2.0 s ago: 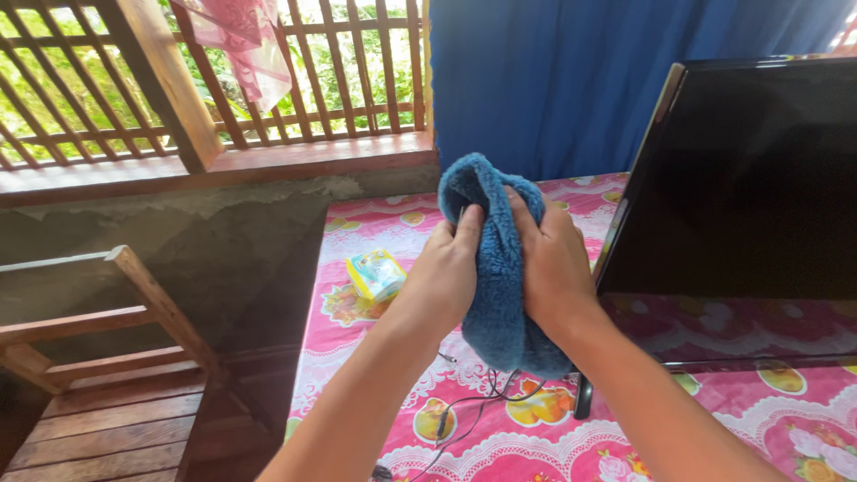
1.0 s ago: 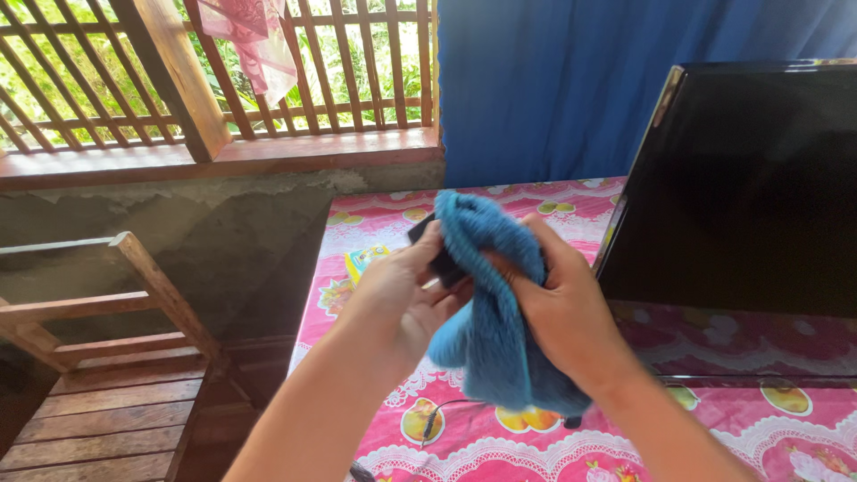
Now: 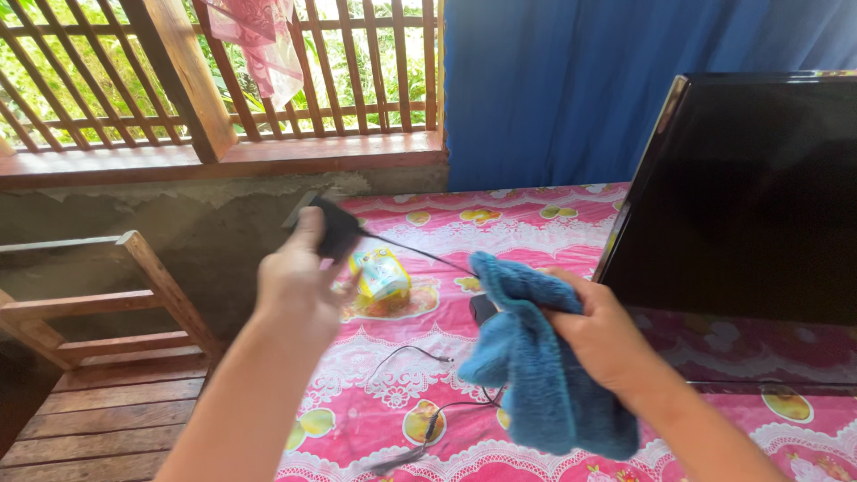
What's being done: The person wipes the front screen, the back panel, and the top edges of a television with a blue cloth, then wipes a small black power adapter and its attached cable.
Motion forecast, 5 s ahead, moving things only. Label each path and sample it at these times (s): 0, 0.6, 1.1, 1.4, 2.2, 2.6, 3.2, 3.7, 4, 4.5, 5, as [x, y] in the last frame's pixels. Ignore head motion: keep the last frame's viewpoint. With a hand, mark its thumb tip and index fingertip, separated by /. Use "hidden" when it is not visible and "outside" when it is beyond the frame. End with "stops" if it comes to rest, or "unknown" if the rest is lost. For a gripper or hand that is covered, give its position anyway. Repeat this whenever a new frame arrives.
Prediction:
blue cloth: [546, 359] [567, 325] [534, 316] [533, 343] [545, 327] [530, 305] [548, 317] [536, 295] [530, 269] [554, 283] [462, 348]
black power adapter with cable: [328, 229] [383, 310] [464, 324] [412, 281] [392, 300] [435, 308] [354, 330] [406, 319] [408, 309] [386, 286] [419, 282]
left hand: [316, 211]/[331, 221] [368, 243]/[386, 271] [490, 264]/[494, 301] [410, 218]/[427, 238] [432, 247]/[436, 256] [450, 229]/[456, 241] [386, 273]/[374, 263] [438, 261]/[431, 277] [442, 249]/[435, 254] [398, 213]/[397, 242] [421, 207]/[423, 236]
right hand: [532, 307]/[517, 295] [573, 262]/[552, 270] [523, 266]/[513, 250] [512, 290]/[503, 284] [520, 282]/[517, 272] [510, 251]/[499, 238] [516, 275]/[512, 269] [523, 242]/[518, 231] [539, 219]/[528, 215] [588, 234]/[564, 233] [471, 282]/[448, 286]

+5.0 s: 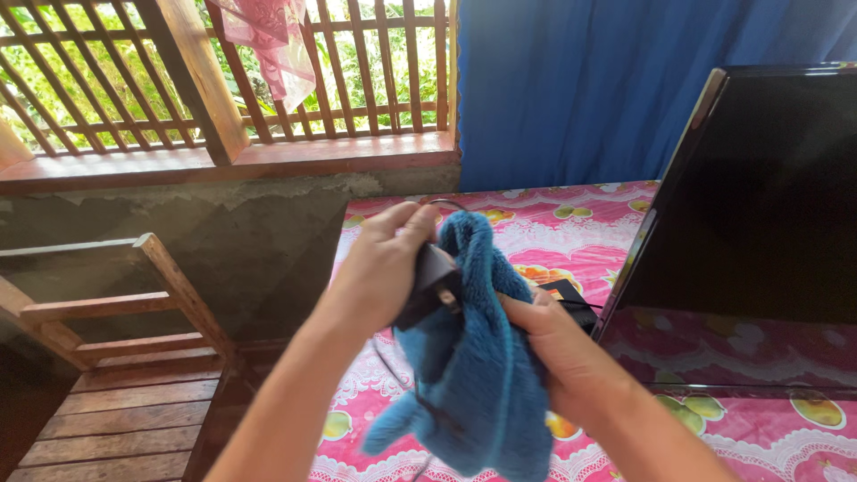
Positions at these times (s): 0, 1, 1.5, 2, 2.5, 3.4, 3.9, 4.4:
blue cloth: [475, 355] [505, 335] [517, 311] [500, 324] [498, 340] [584, 344] [541, 327] [526, 297]
black power adapter with cable: [430, 287] [408, 300] [435, 297] [423, 288] [422, 318] [422, 307] [472, 304] [443, 308]
left hand: [432, 208]/[434, 238] [425, 274]/[415, 242] [457, 240]/[462, 256] [423, 228]/[442, 243] [431, 259]/[433, 252] [448, 253]/[446, 286] [483, 266]/[475, 270] [465, 269]/[461, 278]
right hand: [484, 286]/[460, 290] [484, 299]/[467, 289] [494, 265]/[478, 262] [498, 264]/[485, 280] [472, 298]/[458, 299] [559, 309]/[543, 295] [517, 274]/[500, 272] [513, 265]/[498, 271]

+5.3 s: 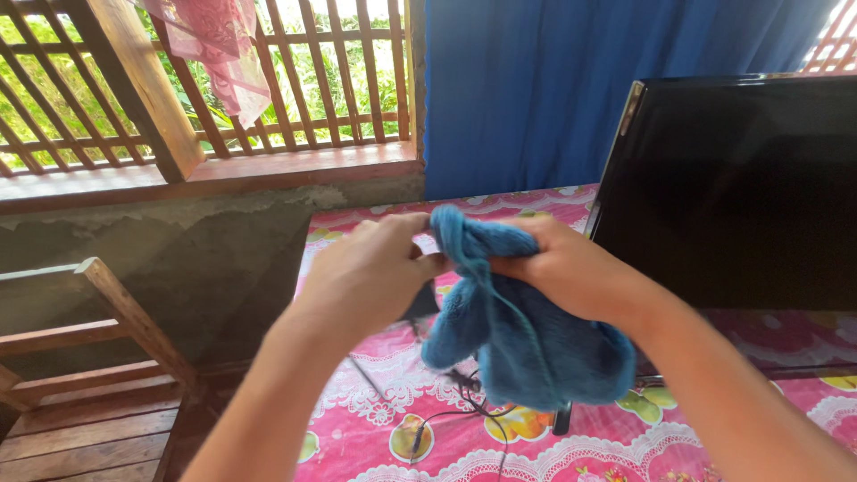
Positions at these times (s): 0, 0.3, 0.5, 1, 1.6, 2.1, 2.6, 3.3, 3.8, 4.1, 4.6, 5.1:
blue cloth: [522, 315] [552, 316] [518, 320] [516, 346] [471, 314] [507, 289] [507, 342] [545, 283] [526, 339] [587, 345] [643, 412] [659, 446]
black power adapter with cable: [419, 301] [334, 314] [368, 326] [383, 328] [402, 314] [364, 299] [378, 343] [374, 314] [395, 328] [354, 361] [363, 379] [372, 398]
left hand: [451, 265]/[435, 246] [390, 274]/[377, 270] [423, 289]/[410, 283] [435, 288]/[425, 306] [435, 260]/[436, 258] [404, 246]/[413, 243] [416, 291]/[411, 297] [408, 262]/[408, 272] [422, 289]/[417, 295] [361, 316]/[363, 326] [377, 391]/[351, 373] [454, 431]/[482, 404]
right hand: [481, 267]/[462, 261] [511, 265]/[498, 266] [470, 268]/[456, 264] [500, 294]/[485, 295] [467, 257]/[449, 258] [510, 240]/[493, 258] [481, 299]/[472, 295] [519, 241]/[511, 242] [489, 299]/[485, 299] [558, 295]/[550, 295] [610, 342]/[607, 349] [624, 382]/[616, 377]

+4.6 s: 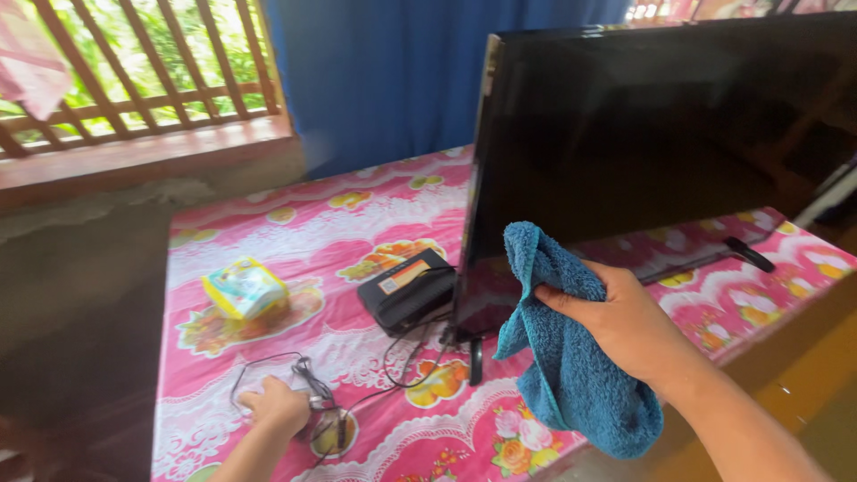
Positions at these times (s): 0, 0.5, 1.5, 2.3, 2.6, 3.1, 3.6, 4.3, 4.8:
blue cloth: [573, 345] [590, 371] [588, 347] [559, 334] [542, 338] [558, 353] [562, 343] [567, 359] [545, 366]
black power adapter with cable: [290, 390] [306, 408] [306, 408] [306, 408] [306, 408] hidden hidden hidden hidden
black set-top box with orange label: [408, 291] [408, 291] [408, 291] [408, 291] [408, 291] [408, 291] [408, 291] [429, 281] [421, 280]
black power cord: [398, 359] [398, 359] [393, 305] [394, 209] [393, 195] [436, 179] [417, 207] [394, 242] [394, 242]
left hand: [306, 391]/[272, 381] [397, 408]/[419, 374] [332, 329]/[339, 311] [363, 181]/[367, 175] [392, 194]/[397, 168] [403, 198]/[426, 172] [380, 266]/[390, 240] [396, 336]/[390, 282] [421, 345]/[389, 282]
right hand: [536, 289]/[532, 295] [553, 323]/[544, 319] [542, 303]/[534, 305] [523, 285]/[516, 292] [504, 286]/[497, 292] [529, 311]/[532, 321] [541, 314]/[542, 323] [541, 326]/[543, 332] [520, 333]/[517, 333]

